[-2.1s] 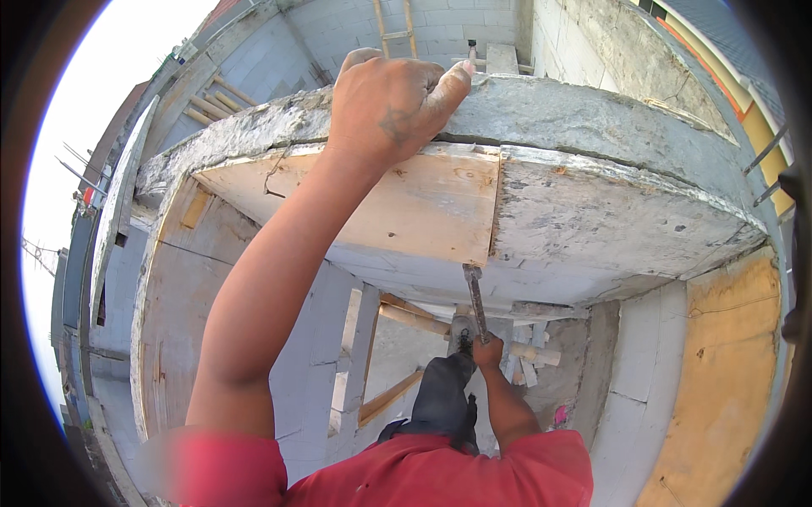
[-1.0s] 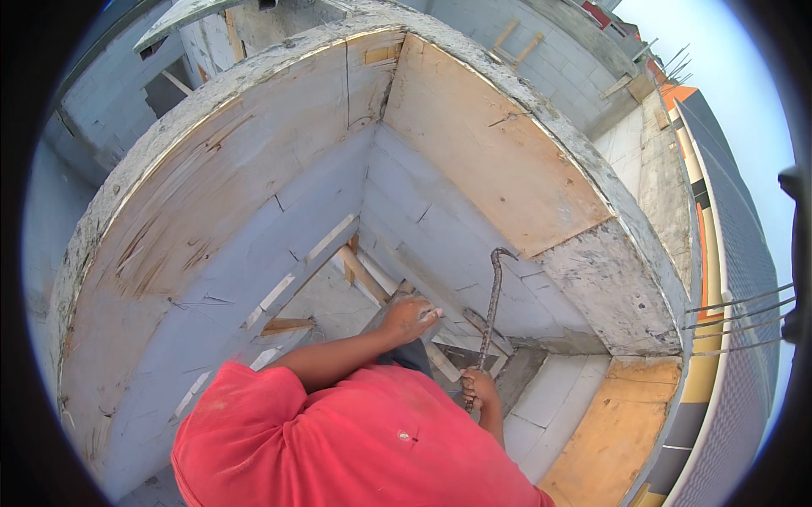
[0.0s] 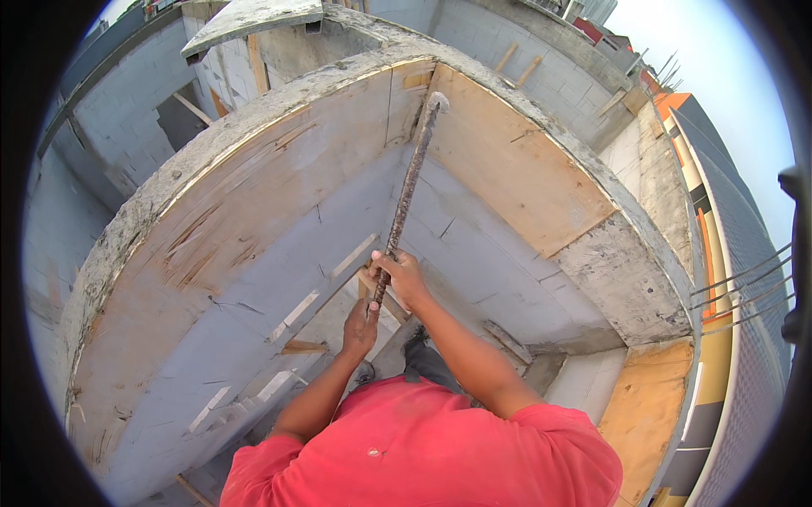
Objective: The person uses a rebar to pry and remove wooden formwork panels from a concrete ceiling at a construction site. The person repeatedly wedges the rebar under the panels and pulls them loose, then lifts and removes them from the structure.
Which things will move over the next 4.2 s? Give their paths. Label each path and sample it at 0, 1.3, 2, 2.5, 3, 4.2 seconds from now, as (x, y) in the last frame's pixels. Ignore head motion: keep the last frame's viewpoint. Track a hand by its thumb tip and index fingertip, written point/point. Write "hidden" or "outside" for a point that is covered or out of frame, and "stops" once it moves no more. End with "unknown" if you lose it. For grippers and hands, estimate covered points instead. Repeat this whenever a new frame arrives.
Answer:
hooked steel rebar pry bar: (405, 203) (383, 154) (374, 135) (370, 155) (370, 172) (352, 210)
left hand: (377, 305)/(374, 312) (339, 143)/(300, 160) (331, 107)/(290, 110) (319, 147)/(286, 150) (315, 186)/(280, 193) (282, 254)/(262, 276)
right hand: (379, 250)/(382, 259) (387, 147)/(373, 163) (385, 134)/(370, 149) (379, 149)/(364, 167) (375, 161)/(369, 176) (352, 202)/(351, 213)

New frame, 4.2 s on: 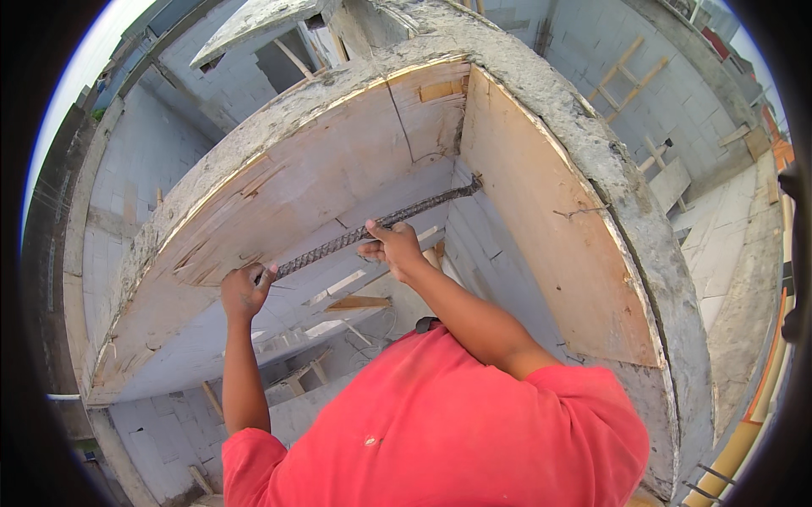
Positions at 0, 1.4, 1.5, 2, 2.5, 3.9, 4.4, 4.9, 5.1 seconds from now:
hooked steel rebar pry bar: (368, 231) (422, 242) (427, 243) (449, 248) (448, 246) (447, 260) (425, 269) (413, 282) (407, 272)
left hand: (280, 271)/(265, 283) (354, 295)/(336, 295) (360, 294)/(343, 294) (389, 296)/(376, 295) (392, 293)/(382, 294) (408, 337)/(397, 340) (377, 359)/(368, 361) (363, 368)/(356, 367) (349, 352)/(342, 350)
right hand: (368, 222)/(372, 230) (626, 292)/(667, 238) (628, 294)/(668, 238) (633, 298)/(669, 242) (634, 291)/(669, 237) (625, 291)/(659, 243) (627, 306)/(651, 273) (621, 302)/(648, 276) (616, 304)/(642, 280)

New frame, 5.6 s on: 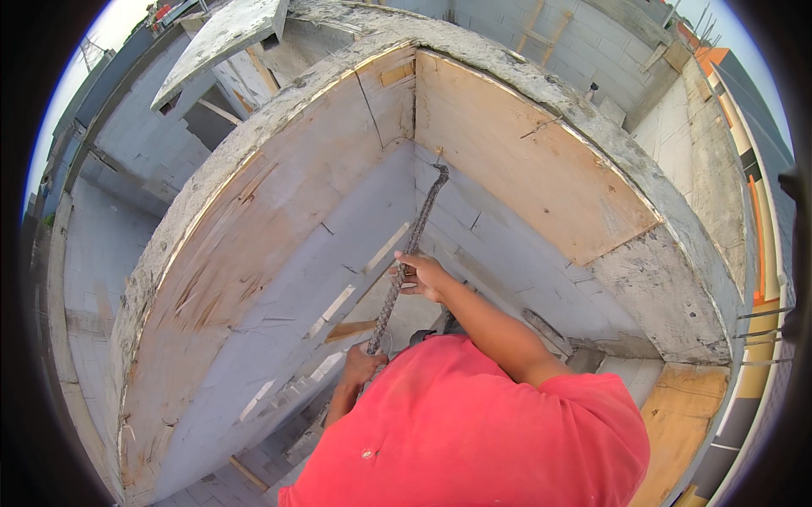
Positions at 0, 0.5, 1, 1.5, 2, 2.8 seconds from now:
hooked steel rebar pry bar: (405, 264) (411, 265) (406, 255) (427, 241) (444, 250) (403, 252)
left hand: (384, 357)/(379, 360) (385, 366)/(378, 362) (381, 357)/(374, 357) (396, 322)/(392, 318) (422, 294)/(419, 294) (359, 354)/(350, 351)
right hand: (396, 254)/(398, 260) (398, 241)/(404, 248) (399, 248)/(397, 251) (673, 208)/(672, 200) (678, 191)/(690, 187) (650, 208)/(655, 200)

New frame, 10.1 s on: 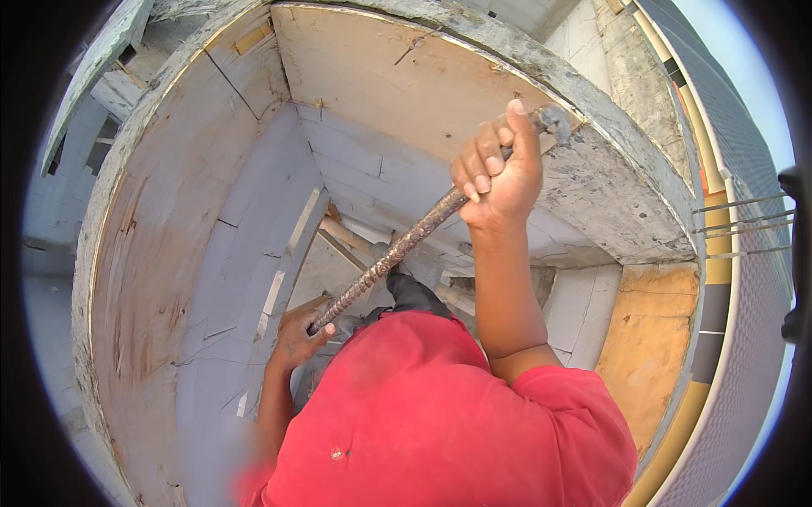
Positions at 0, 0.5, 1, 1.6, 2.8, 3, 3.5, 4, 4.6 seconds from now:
hooked steel rebar pry bar: (425, 226) (351, 279) (348, 223) (396, 237) (410, 219) (414, 231) (417, 237) (340, 260) (445, 165)
left hand: (338, 330)/(324, 327) (280, 465)/(290, 379) outside/(266, 449) outside outside outside outside (285, 479)/(272, 464) unknown
right hand: (524, 106)/(511, 141) (421, 147)/(431, 161) (402, 139)/(411, 144) (402, 147)/(408, 154) (411, 143)/(415, 150) (410, 143)/(417, 151) (411, 142)/(414, 147) (392, 146)/(393, 151) (417, 133)/(422, 140)

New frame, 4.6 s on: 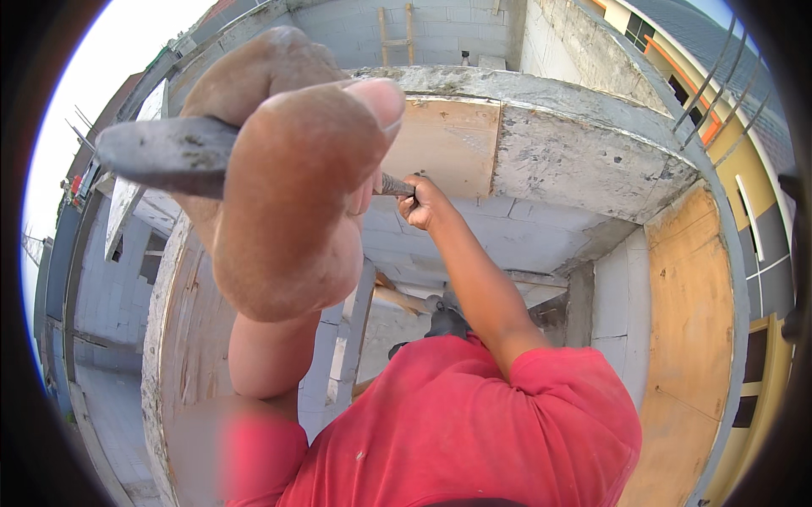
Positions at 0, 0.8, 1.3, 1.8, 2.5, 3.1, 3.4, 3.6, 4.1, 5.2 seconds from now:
hooked steel rebar pry bar: (387, 185) (401, 216) (334, 293) (324, 173) (356, 205) (371, 230) (368, 274) (370, 268) (399, 266) (371, 302)
left hand: (256, 113)/(271, 193) (378, 378)/(336, 376) (262, 433)/(265, 435) (173, 88)/(175, 159) (315, 168)/(304, 266) (420, 329)/(377, 369) (352, 439)/(331, 446) (345, 415)/(334, 429) (501, 418)/(447, 435) (363, 467)/(339, 462)
right hand: (401, 179)/(407, 183) (405, 187)/(408, 187) (386, 198)/(388, 200) (398, 175)/(396, 184) (395, 183)/(398, 192) (399, 182)/(405, 187) (398, 192)/(406, 195) (399, 189)/(408, 192) (404, 185)/(412, 188) (404, 197)/(411, 202)

